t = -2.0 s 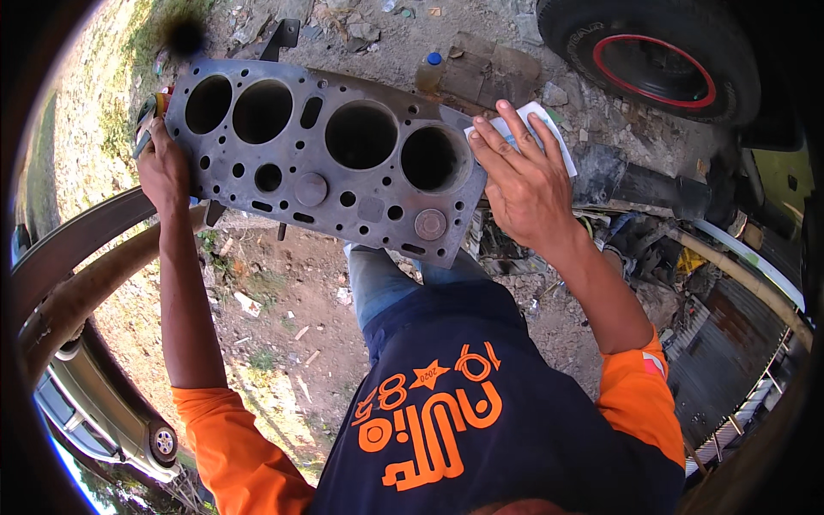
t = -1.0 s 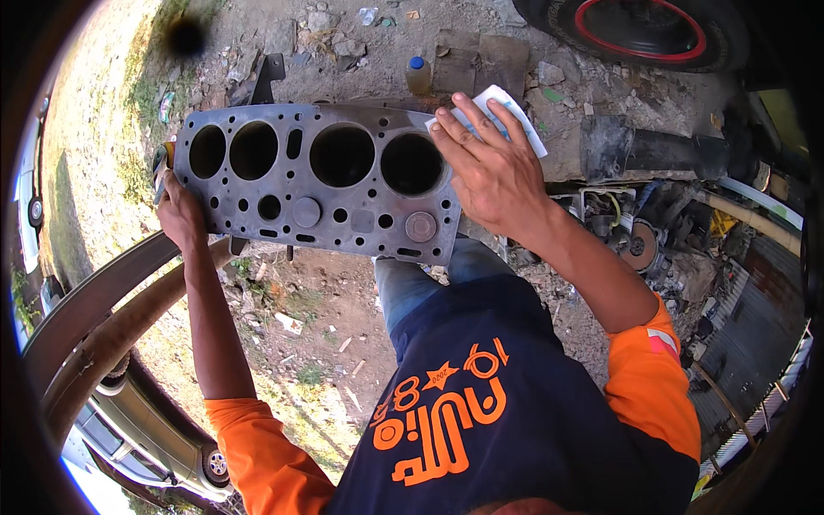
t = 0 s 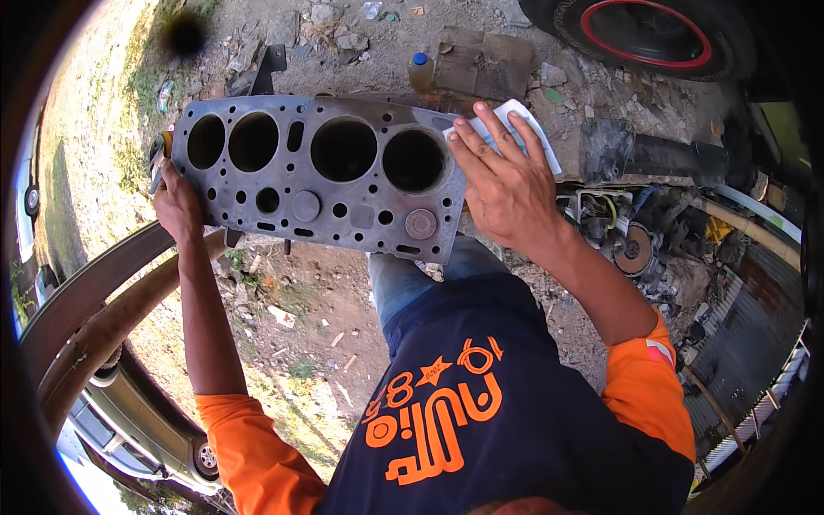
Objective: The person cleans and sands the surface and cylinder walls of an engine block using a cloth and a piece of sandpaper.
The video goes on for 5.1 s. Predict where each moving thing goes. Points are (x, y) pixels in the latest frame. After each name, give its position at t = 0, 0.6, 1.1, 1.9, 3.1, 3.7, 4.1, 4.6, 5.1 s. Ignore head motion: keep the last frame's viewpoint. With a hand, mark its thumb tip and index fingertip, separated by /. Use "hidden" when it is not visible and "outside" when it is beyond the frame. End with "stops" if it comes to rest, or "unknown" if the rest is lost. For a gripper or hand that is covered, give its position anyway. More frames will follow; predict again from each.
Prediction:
red sandpaper sheet with white backing: (511, 139) (508, 145) (504, 177) (480, 131) (499, 91) (489, 207) (429, 218) (299, 186) (355, 146)
left hand: (166, 158)/(178, 176) (165, 162)/(179, 180) (163, 161)/(175, 178) (163, 161)/(173, 177) (190, 161)/(185, 158) (342, 252)/(348, 233) (410, 221)/(409, 209) (316, 198)/(310, 176) (378, 180)/(385, 140)
right hand: (472, 180)/(458, 138) (468, 180)/(460, 137) (464, 191)/(459, 142) (444, 169)/(438, 122) (514, 80)/(504, 71) (514, 183)/(499, 176) (455, 184)/(437, 191) (518, 188)/(510, 196) (505, 226)/(501, 231)

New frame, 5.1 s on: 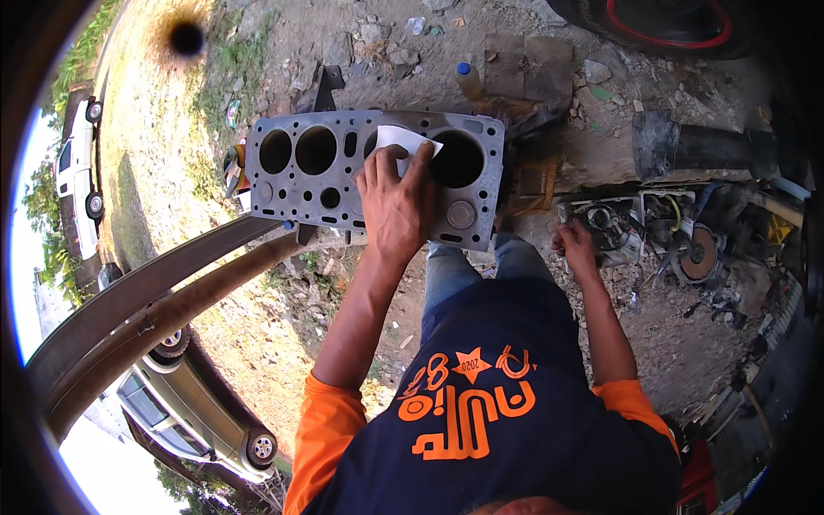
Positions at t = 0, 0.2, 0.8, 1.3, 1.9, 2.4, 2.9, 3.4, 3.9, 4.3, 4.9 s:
red sandpaper sheet with white backing: (404, 149) (404, 150) (396, 148) (398, 141) (399, 132) (395, 141) (401, 125) (405, 117) (403, 127) (403, 122) (397, 129)
left hand: (428, 179)/(429, 143) (425, 181)/(428, 143) (424, 178)/(426, 131) (424, 174)/(435, 123) (427, 162)/(439, 121) (427, 167)/(443, 128) (430, 159)/(445, 124) (430, 155)/(446, 120) (427, 160)/(442, 126) (426, 155)/(443, 123) (422, 158)/(435, 127)
right hand: (561, 224)/(558, 230) (568, 233)/(565, 236) (582, 266)/(580, 269) (587, 275)/(585, 277) stops

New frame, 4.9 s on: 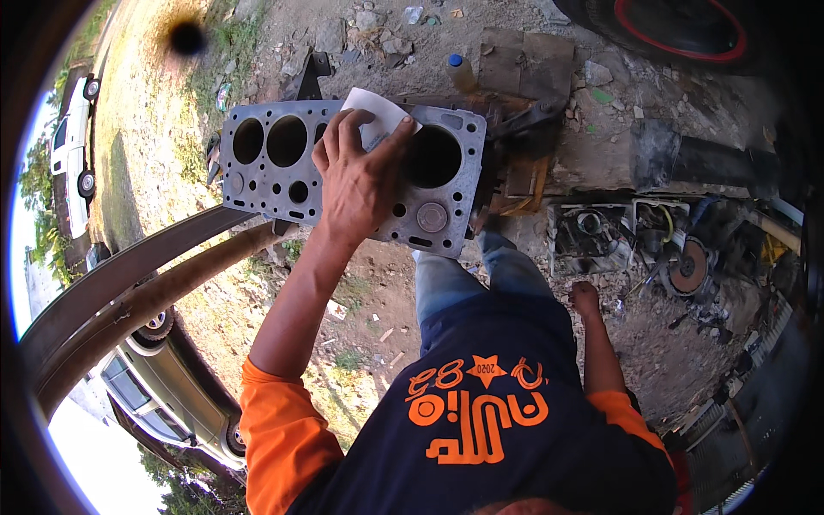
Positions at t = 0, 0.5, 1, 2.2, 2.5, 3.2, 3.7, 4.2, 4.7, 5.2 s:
red sandpaper sheet with white backing: (373, 120) (387, 101) (388, 102) (389, 105) (388, 103) (382, 112) (382, 120) (390, 109) (394, 108) (396, 111)
left hand: (399, 152)/(415, 119) (410, 133)/(429, 103) (408, 139)/(425, 110) (413, 141)/(428, 112) (411, 140)/(428, 110) (410, 140)/(428, 107) (411, 147)/(427, 115) (419, 141)/(430, 110) (424, 139)/(434, 107) (428, 137)/(438, 106)

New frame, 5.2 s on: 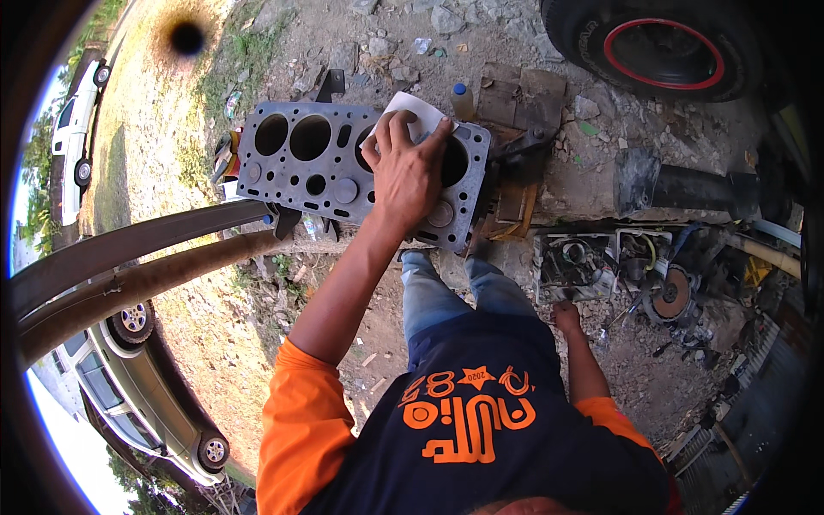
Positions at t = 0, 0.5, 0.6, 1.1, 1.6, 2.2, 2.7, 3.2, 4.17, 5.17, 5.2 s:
red sandpaper sheet with white backing: (412, 122) (410, 123) (415, 121) (408, 123) (427, 116) (526, 176) (488, 118) (495, 116) (484, 110) stops
left hand: (438, 147)/(449, 121) (433, 153)/(446, 126) (438, 150)/(451, 123) (444, 148)/(454, 123) (447, 142)/(455, 114) (498, 171)/(490, 160) (249, 158)/(239, 153) (240, 143)/(249, 151) (241, 149)/(258, 160) stops
right hand: (553, 302)/(551, 306) (551, 299)/(549, 302) (552, 298)/(550, 301) (552, 299)/(550, 304) (554, 272)/(552, 270) (535, 164)/(528, 136) (470, 145)/(455, 121) (478, 145)/(460, 121) (470, 137)/(449, 112) (457, 148)/(445, 120) (456, 146)/(444, 119)

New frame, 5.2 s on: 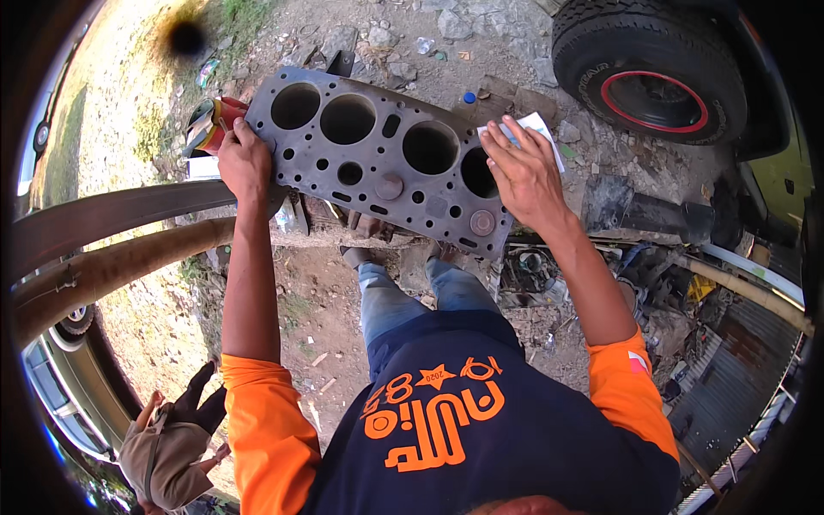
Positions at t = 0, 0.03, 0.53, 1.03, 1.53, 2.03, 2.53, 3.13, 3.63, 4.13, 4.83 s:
red sandpaper sheet with white backing: (528, 142) (524, 139) (537, 159) (537, 171) (529, 169) (530, 166) (526, 161) (525, 175) (531, 165) (534, 172) (525, 176)
left hand: (241, 118)/(248, 132) (242, 117)/(249, 131) (270, 113)/(268, 122) (285, 112)/(279, 123) (277, 105)/(268, 117) (279, 94)/(267, 110) (280, 95)/(271, 112) (283, 96)/(275, 112) stops
right hand: (493, 162)/(487, 133) (493, 161)/(487, 132) (500, 165)/(501, 138) (506, 162)/(510, 136) (494, 162)/(498, 136) (490, 161)/(495, 135) (486, 161)/(496, 136) stops

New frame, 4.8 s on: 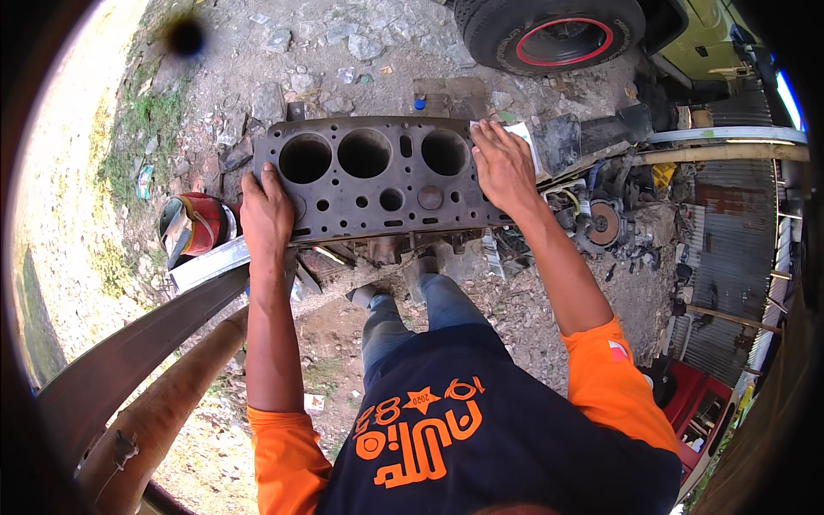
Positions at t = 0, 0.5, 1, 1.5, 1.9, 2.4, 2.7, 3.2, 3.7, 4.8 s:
red sandpaper sheet with white backing: (510, 147) (506, 136) (503, 139) (502, 150) (500, 133) (500, 135) (502, 130) (504, 122) (512, 133) (508, 126)
left hand: (266, 161)/(258, 176) (265, 163)/(258, 181) (262, 164)/(255, 180) (264, 166)/(254, 182) (254, 171)/(241, 187) (251, 170)/(236, 185) (250, 171)/(245, 188) (249, 168)/(240, 189) (244, 168)/(239, 191) (227, 171)/(213, 199)

